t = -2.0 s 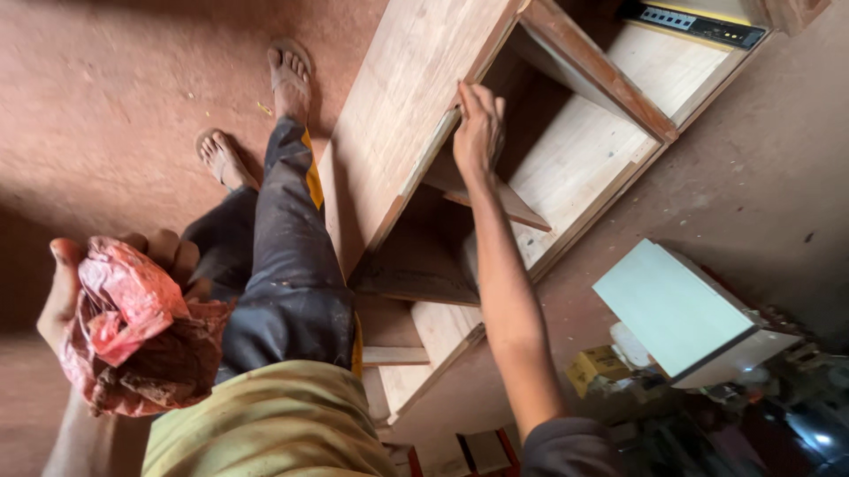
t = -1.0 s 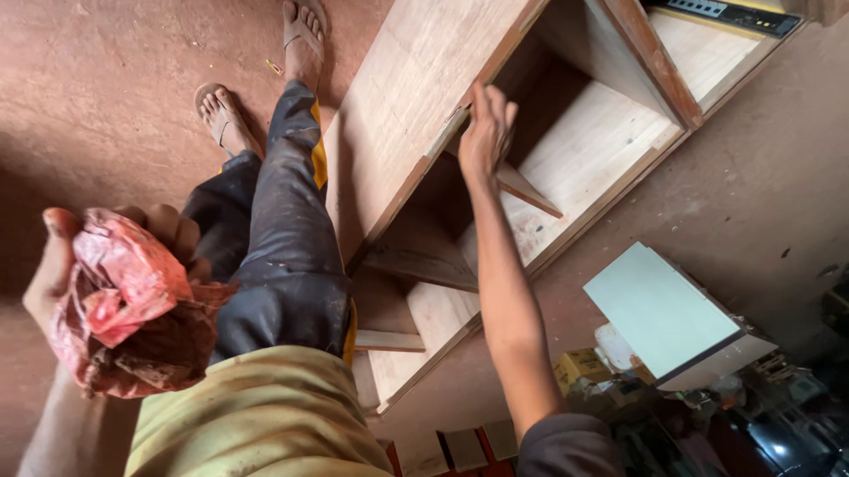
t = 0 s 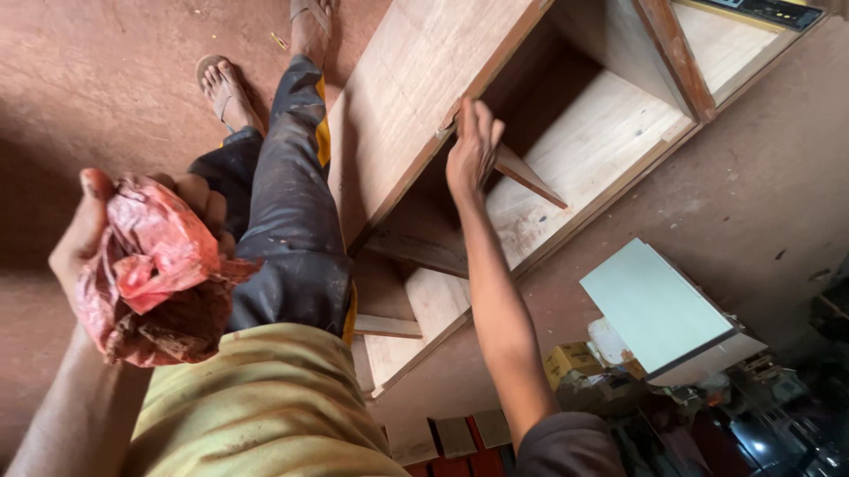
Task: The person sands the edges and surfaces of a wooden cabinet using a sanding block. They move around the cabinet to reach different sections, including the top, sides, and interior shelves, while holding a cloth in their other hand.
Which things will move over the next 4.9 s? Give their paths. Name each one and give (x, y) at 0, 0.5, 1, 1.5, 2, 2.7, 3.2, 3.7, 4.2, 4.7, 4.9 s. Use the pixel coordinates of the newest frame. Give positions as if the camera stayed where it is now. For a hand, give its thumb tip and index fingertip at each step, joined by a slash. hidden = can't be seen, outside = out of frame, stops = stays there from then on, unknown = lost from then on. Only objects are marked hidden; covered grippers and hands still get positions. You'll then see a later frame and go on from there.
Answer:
crumpled pink plastic bag with brown filler: (157, 274) (137, 259) (138, 256) (146, 263) (159, 218) (213, 198) (230, 182) (231, 175) (195, 144) (188, 113) (190, 111)
small flat reddish-brown sanding block: (459, 117) (443, 142) (459, 123) (396, 200) (550, 50) (484, 32) outside outside outside outside outside
left hand: (82, 193)/(159, 221) (55, 164)/(146, 205) (80, 191)/(169, 219) (78, 207)/(171, 224) (61, 124)/(171, 150) (108, 97)/(213, 123) (111, 60)/(233, 93) (120, 46)/(241, 83) (98, 13)/(224, 55) outside/(224, 23) outside/(212, 2)
right hand: (469, 128)/(467, 94) (439, 161)/(439, 129) (451, 143)/(449, 112) (392, 203)/(385, 185) (555, 50)/(550, 38) (485, 35)/(478, 17) (554, 15)/outside outside outside outside outside

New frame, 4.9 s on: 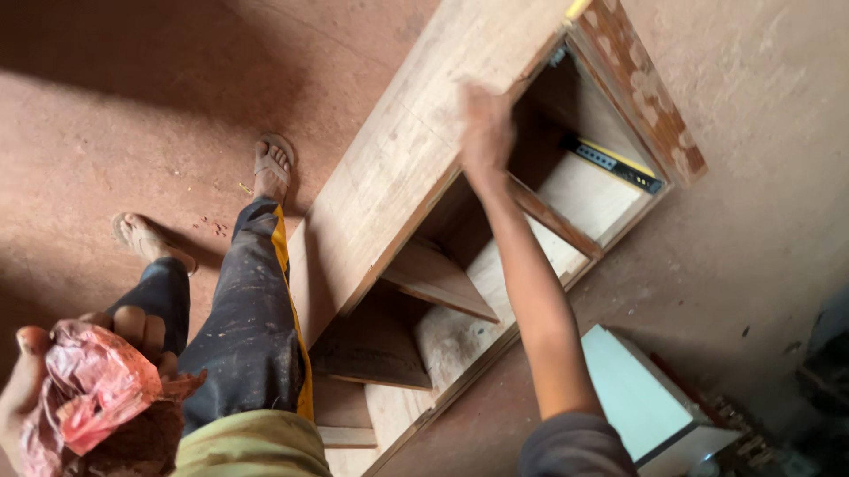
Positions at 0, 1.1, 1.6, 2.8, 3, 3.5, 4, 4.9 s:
crumpled pink plastic bag with brown filler: (103, 401) (126, 409) (137, 395) (166, 399) (169, 401) (181, 403) (212, 394) (325, 291)
small flat reddish-brown sanding block: (478, 98) (456, 145) (436, 154) (424, 206) (391, 252) (454, 202) (377, 305) (370, 331)
left hand: (51, 321)/(130, 325) (81, 345)/(161, 345) (68, 328)/(154, 328) (108, 320)/(194, 331) (109, 324)/(189, 328) (129, 321)/(196, 347) (188, 304)/(243, 341) (338, 161)/(373, 244)
right hand: (482, 97)/(488, 83) (448, 145)/(445, 140) (433, 149)/(443, 139) (427, 215)/(416, 190) (396, 265)/(386, 234) (449, 209)/(448, 192) (377, 310)/(365, 297) (370, 332)/(375, 316)

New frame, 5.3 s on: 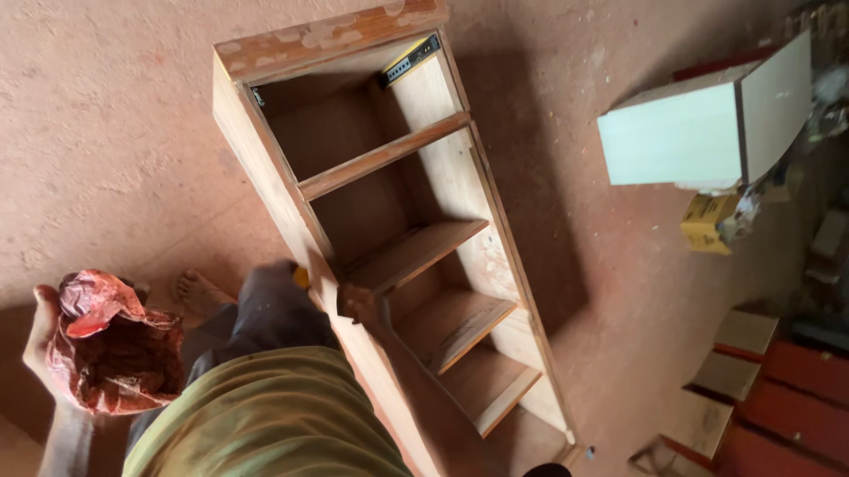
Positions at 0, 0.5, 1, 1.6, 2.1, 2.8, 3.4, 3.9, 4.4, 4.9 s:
crumpled pink plastic bag with brown filler: (113, 344) (92, 223) outside outside outside outside outside (656, 22) (652, 43) (653, 48)
small flat reddish-brown sanding block: (348, 299) (345, 252) (339, 193) (274, 61) (397, 32) (476, 24) (493, 36) (478, 98) (472, 98) (454, 91)
left hand: (37, 305)/(100, 297) outside/(76, 178) outside outside outside outside outside (660, 57)/(655, 44) (652, 76)/(649, 67) (652, 81)/(649, 74)
right hand: (349, 301)/(345, 294) (343, 237)/(339, 235) (340, 177)/(335, 177) (295, 66)/(287, 59) (399, 56)/(401, 45) (474, 13)/(473, 22) (492, 18)/(496, 41) (479, 68)/(481, 100) (473, 83)/(471, 102) (462, 86)/(455, 96)

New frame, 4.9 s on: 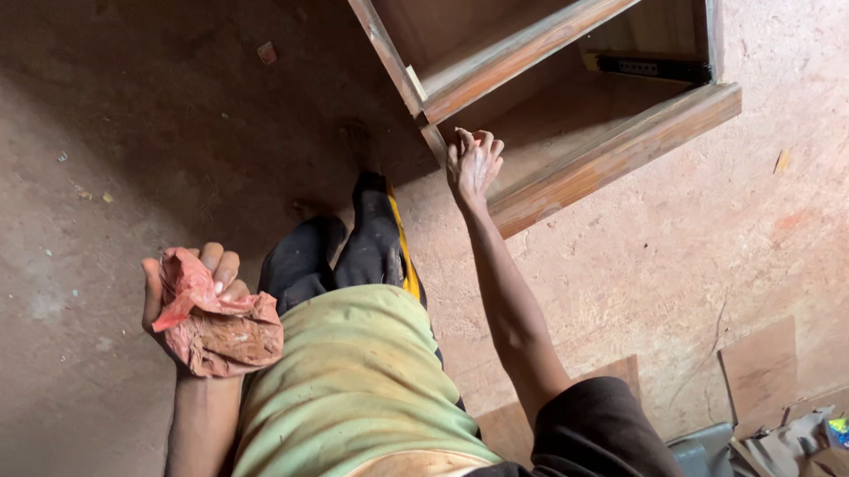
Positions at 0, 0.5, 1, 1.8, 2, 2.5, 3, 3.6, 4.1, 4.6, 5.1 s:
crumpled pink plastic bag with brown filler: (216, 318) (217, 323) (226, 324) (234, 327) (236, 332) (237, 340) (238, 339) (237, 339) (231, 345) (221, 353) (220, 351)
small flat reddish-brown sanding block: (464, 139) (434, 137) (436, 140) (459, 133) (452, 125) (447, 134) (443, 131) (449, 132) (427, 82) (422, 77) (421, 76)
left hand: (142, 262)/(185, 268) (143, 272)/(186, 277) (155, 274)/(197, 276) (166, 285)/(200, 283) (168, 287)/(202, 284) (167, 295)/(207, 294) (170, 298)/(209, 293) (172, 297)/(203, 293) (165, 308)/(193, 304) (153, 321)/(182, 314) (153, 319)/(180, 313)
right hand: (453, 149)/(457, 133) (422, 146)/(430, 130) (425, 153)/(430, 133) (450, 157)/(447, 136) (440, 149)/(437, 127) (444, 147)/(438, 130) (443, 128)/(449, 120) (445, 137)/(443, 124) (444, 94)/(425, 95) (432, 85)/(415, 80) (449, 89)/(441, 88)

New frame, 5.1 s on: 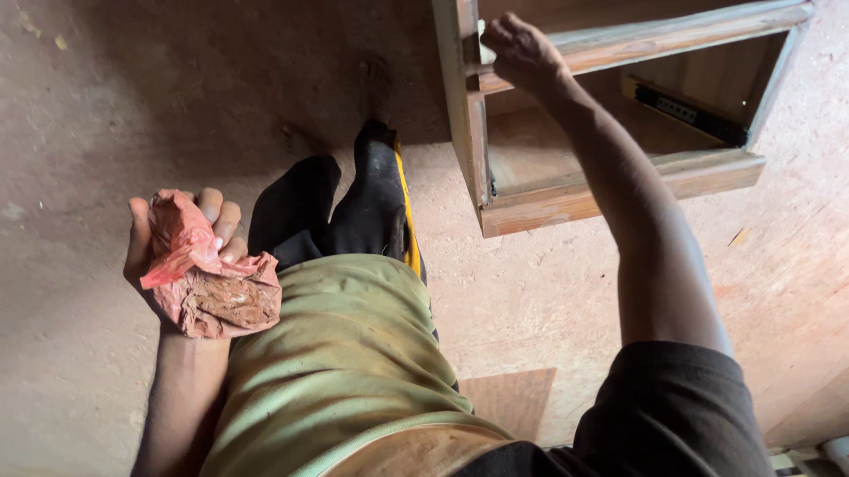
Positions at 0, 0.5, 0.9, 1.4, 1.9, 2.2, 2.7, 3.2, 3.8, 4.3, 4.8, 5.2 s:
crumpled pink plastic bag with brown filler: (208, 269) (251, 240) (319, 226) (141, 201) outside outside outside outside outside outside outside outside
small flat reddish-brown sanding block: (492, 36) (510, 150) (484, 231) (457, 196) (492, 10) outside outside outside outside outside outside outside
left hand: (132, 207)/(175, 210) (181, 153)/(226, 171) (278, 138)/(329, 163) (48, 109)/(114, 146) outside unknown
right hand: (516, 61)/(508, 57) (519, 150)/(513, 142) (486, 233)/(490, 220) (458, 196)/(464, 182) (490, 2)/outside outside outside outside outside outside outside outside

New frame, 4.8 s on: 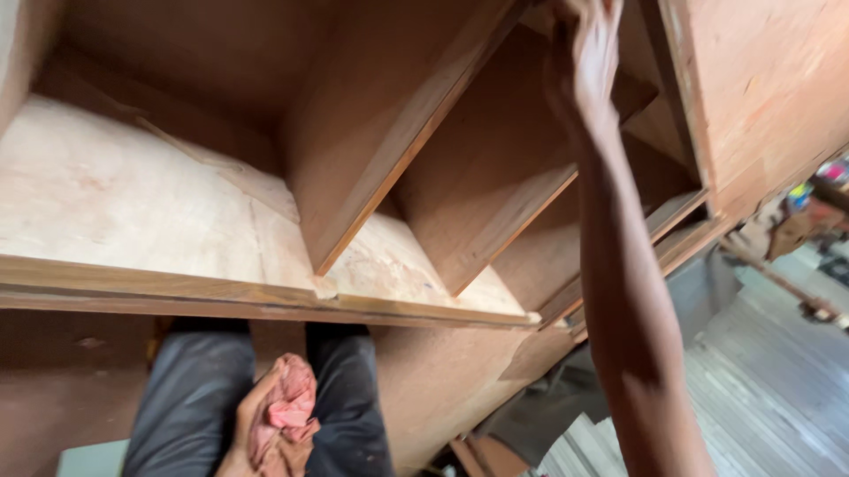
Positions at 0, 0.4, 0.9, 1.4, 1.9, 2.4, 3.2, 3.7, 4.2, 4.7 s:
crumpled pink plastic bag with brown filler: (285, 416) (278, 420) (279, 418) (282, 410) (329, 412) (353, 383) (351, 361) (374, 362) (392, 361) (371, 382)
small flat reddish-brown sanding block: (573, 11) (402, 226) (380, 263) (362, 244) (493, 292) (575, 229) (628, 153) (628, 158) (589, 182) (539, 210)
left hand: (276, 364)/(296, 369) (269, 367)/(295, 380) (273, 368)/(295, 375) (275, 363)/(295, 370) (317, 370)/(336, 377) (343, 352)/(359, 358) (341, 339)/(359, 348) (363, 335)/(383, 345) (380, 336)/(400, 347) (364, 337)/(365, 346)
right hand: (571, 45)/(562, 3) (410, 245)/(399, 215) (382, 280)/(375, 251) (349, 276)/(351, 242) (491, 305)/(493, 279) (570, 233)/(584, 216) (624, 155)/(634, 141) (615, 183)/(623, 157) (592, 196)/(590, 176) (543, 215)/(545, 194)

